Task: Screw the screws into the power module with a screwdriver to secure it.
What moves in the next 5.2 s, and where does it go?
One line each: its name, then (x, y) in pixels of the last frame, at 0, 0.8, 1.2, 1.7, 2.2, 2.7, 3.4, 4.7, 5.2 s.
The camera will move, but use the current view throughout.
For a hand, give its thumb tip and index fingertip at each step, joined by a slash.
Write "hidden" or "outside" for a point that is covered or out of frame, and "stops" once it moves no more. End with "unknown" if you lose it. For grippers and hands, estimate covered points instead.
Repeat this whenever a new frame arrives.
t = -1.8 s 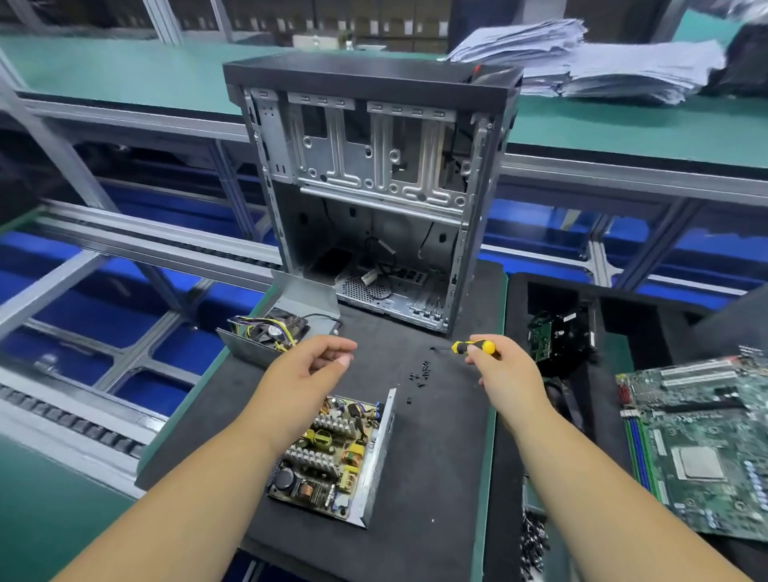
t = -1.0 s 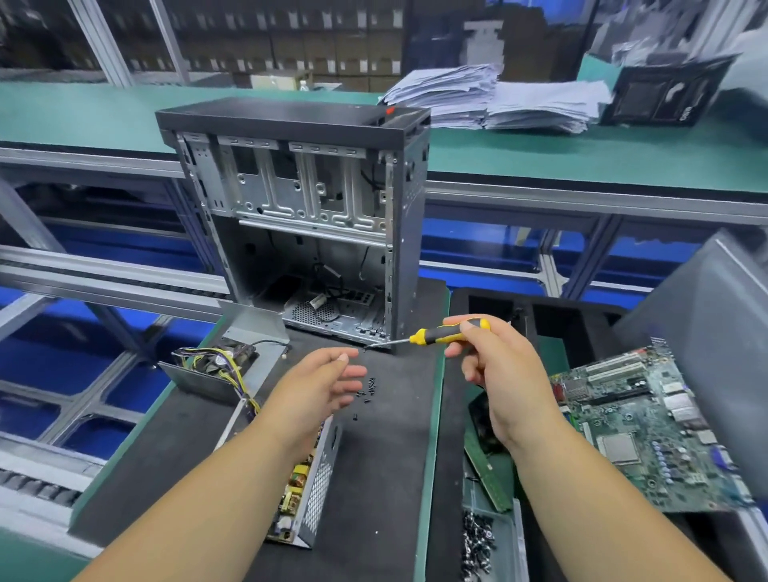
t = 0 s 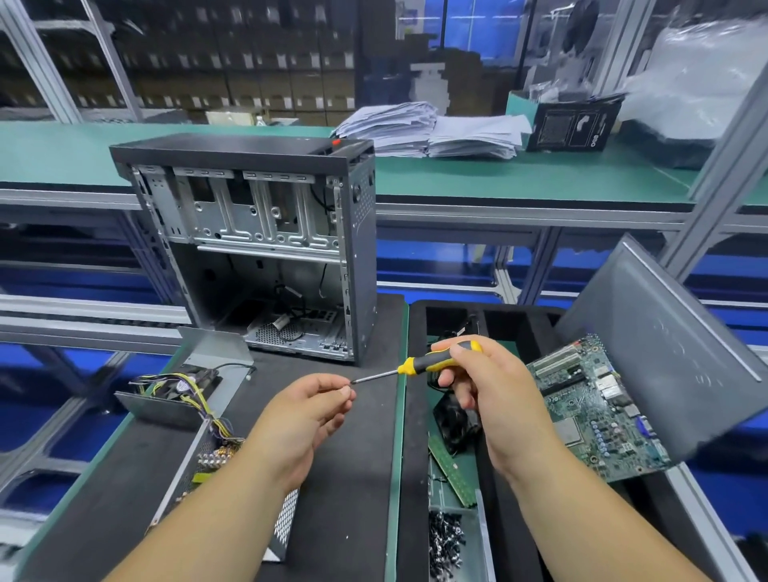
yellow and black screwdriver: (415, 365) (305, 398) (243, 385) (173, 403) (245, 422) (297, 446) (287, 421) (297, 379) (282, 391)
small black screw: (353, 382) (242, 413) (181, 403) (108, 421) (171, 430) (228, 449) (233, 419) (251, 382) (249, 403)
left hand: (347, 394)/(349, 385) (249, 419)/(247, 417) (189, 414)/(185, 404) (114, 431)/(101, 420) (164, 439)/(158, 391) (203, 455)/(207, 422) (244, 432)/(253, 406) (289, 449)/(294, 453) (249, 428)/(260, 421)
right hand: (454, 347)/(432, 348) (346, 377)/(325, 382) (284, 364)/(265, 370) (210, 374)/(187, 386) (289, 404)/(264, 409) (336, 439)/(320, 428) (317, 420)/(307, 408) (321, 371)/(315, 368) (298, 383)/(289, 388)

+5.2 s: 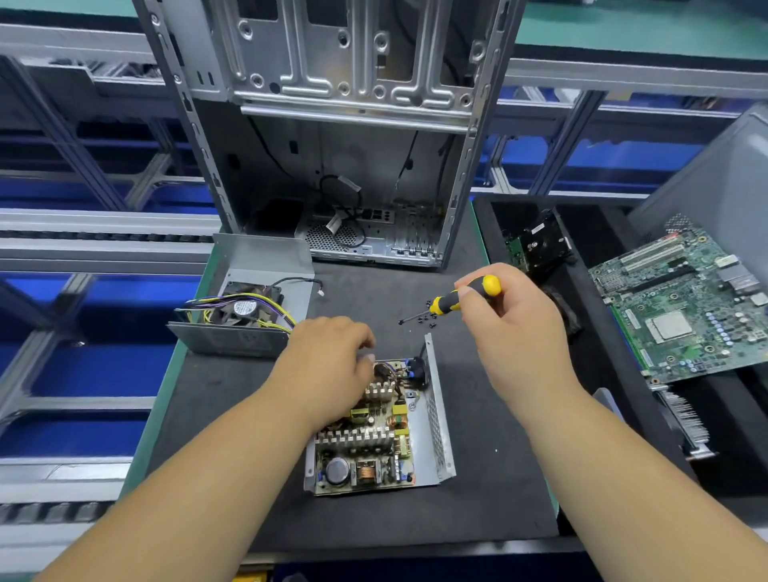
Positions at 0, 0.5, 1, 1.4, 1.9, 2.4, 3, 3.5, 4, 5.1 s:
yellow and black screwdriver: (446, 304) (427, 319) (429, 325) (419, 331) (413, 331) (413, 334) (413, 317) (405, 327) (415, 331) (405, 314)
small black screw: (401, 322) (390, 344) (396, 352) (392, 359) (394, 362) hidden hidden hidden hidden hidden
left hand: (372, 350)/(376, 340) (402, 392)/(365, 383) (391, 397)/(373, 380) (391, 398)/(373, 381) (386, 391)/(369, 382) (362, 363)/(365, 367) (360, 364)/(364, 367) stops
right hand: (468, 292)/(460, 299) (440, 305)/(437, 314) (439, 310)/(437, 319) (427, 314)/(430, 323) (414, 318)/(417, 323) (401, 283)/(438, 310) (400, 306)/(400, 261) (391, 297)/(412, 301) (399, 290)/(450, 311) (395, 309)/(397, 283)

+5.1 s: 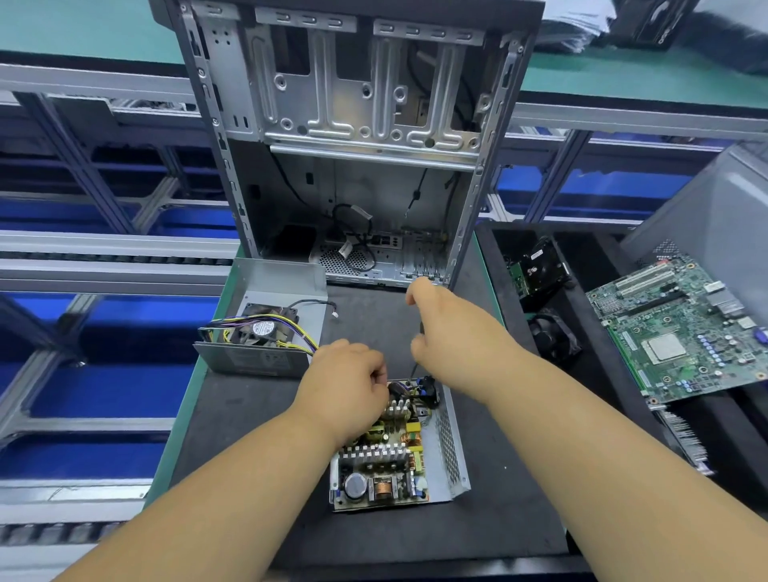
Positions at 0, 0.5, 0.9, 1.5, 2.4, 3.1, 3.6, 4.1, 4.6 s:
yellow and black screwdriver: (421, 335) (423, 350) (422, 347) (424, 352) (422, 348) (423, 349) (420, 346) (423, 348) (430, 336)
right hand: (412, 330)/(414, 307) (408, 323)/(429, 323) (412, 330)/(433, 325) (408, 309)/(444, 316) (413, 332)/(434, 322) (411, 344)/(420, 337) (409, 326)/(433, 326) (419, 326)/(440, 330) (434, 320)/(443, 327)

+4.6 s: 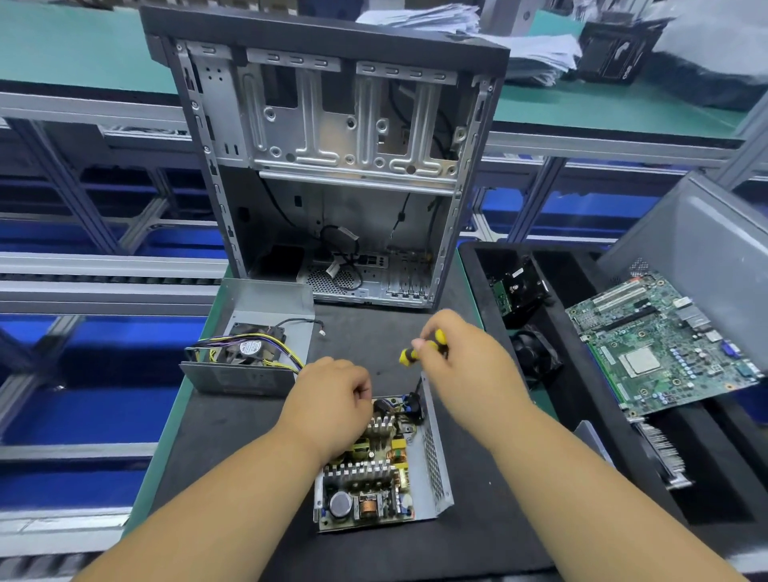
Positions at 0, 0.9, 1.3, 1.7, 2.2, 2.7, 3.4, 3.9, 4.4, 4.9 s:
yellow and black screwdriver: (413, 353) (462, 341) (467, 333) (473, 333) (476, 321) (463, 355) (499, 375) (624, 395) (682, 408) (510, 341)
small black screw: hidden hidden (435, 328) (438, 327) (413, 316) (393, 348) (408, 365) (503, 383) (548, 414) (490, 384)
left hand: (358, 392)/(365, 401) (356, 394)/(366, 403) (355, 396)/(367, 402) (353, 396)/(368, 403) (372, 368)/(378, 354) (363, 344)/(376, 338) (398, 367)/(400, 359) (481, 378)/(472, 370) (534, 415)/(519, 404) (406, 350)/(406, 340)
right hand: (417, 337)/(426, 344) (471, 342)/(466, 336) (478, 334)/(472, 328) (485, 331)/(479, 326) (512, 317)/(496, 316) (509, 351)/(484, 348) (561, 371)/(524, 365) (697, 391)/(655, 389) outside/(727, 398) (574, 325)/(536, 326)

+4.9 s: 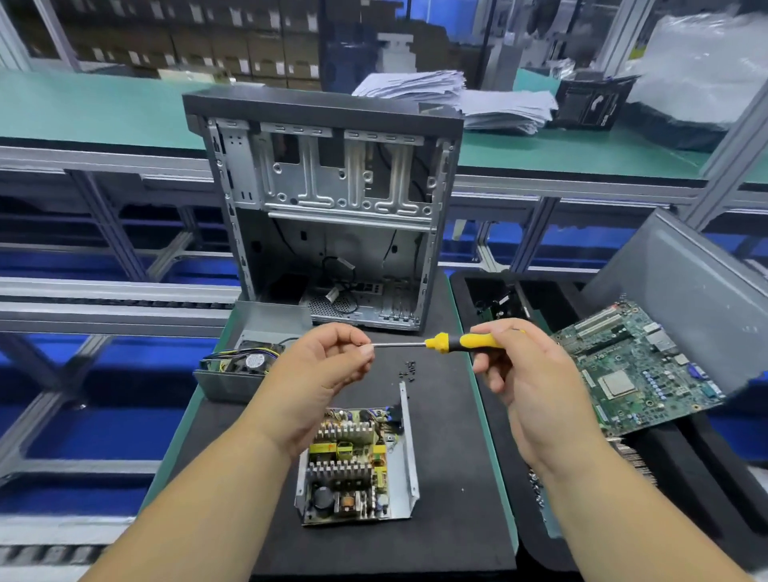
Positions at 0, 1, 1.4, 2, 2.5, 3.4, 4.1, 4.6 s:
yellow and black screwdriver: (446, 343) (431, 339) (428, 353) (401, 376) (390, 384) (390, 391) stops
small black screw: (427, 376) (382, 353) (383, 370) hidden hidden hidden hidden hidden
left hand: (370, 353)/(370, 345) (395, 416)/(392, 405) (387, 407)/(379, 398) (387, 409)/(382, 394) stops
right hand: (493, 330)/(467, 332) (453, 324)/(450, 330) (449, 338)/(443, 342) (408, 365)/(410, 367) (392, 369)/(397, 372) (391, 373)/(397, 374) (391, 377)/(395, 379) (387, 382)/(390, 382)

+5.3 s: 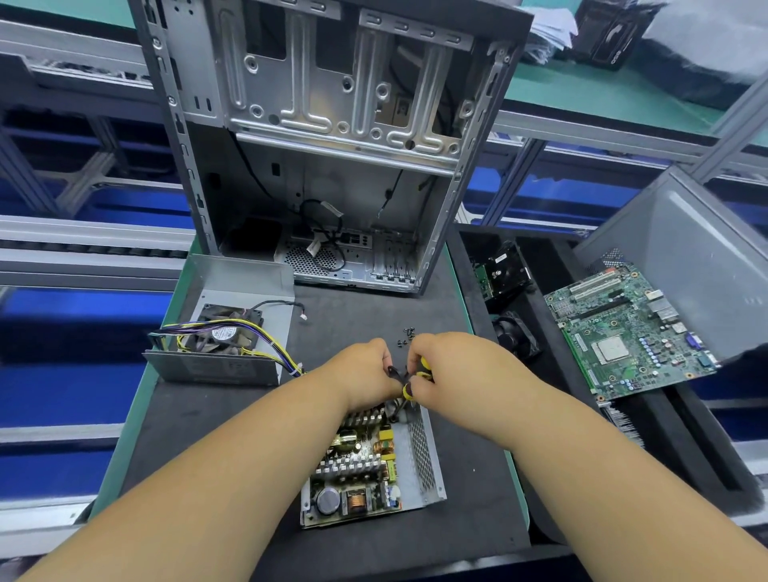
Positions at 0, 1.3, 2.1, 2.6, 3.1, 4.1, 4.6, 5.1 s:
yellow and black screwdriver: (412, 386) (410, 390) (408, 389) (406, 389) (469, 337) (468, 333) (476, 327) (493, 334)
small black screw: hidden hidden hidden hidden (405, 356) (403, 338) (407, 330) (428, 337)
left hand: (401, 388)/(390, 370) (399, 387)/(395, 373) (395, 382)/(392, 373) (395, 382)/(391, 372) (385, 332)/(401, 349) (388, 336)/(401, 347) (385, 336)/(404, 340) (404, 390)/(390, 379)
right hand: (409, 371)/(412, 365) (409, 379)/(414, 369) (391, 367)/(414, 367) (393, 358)/(412, 357) (490, 307)/(495, 328) (495, 310)/(491, 324) (501, 314)/(499, 322) (517, 320)/(513, 325)

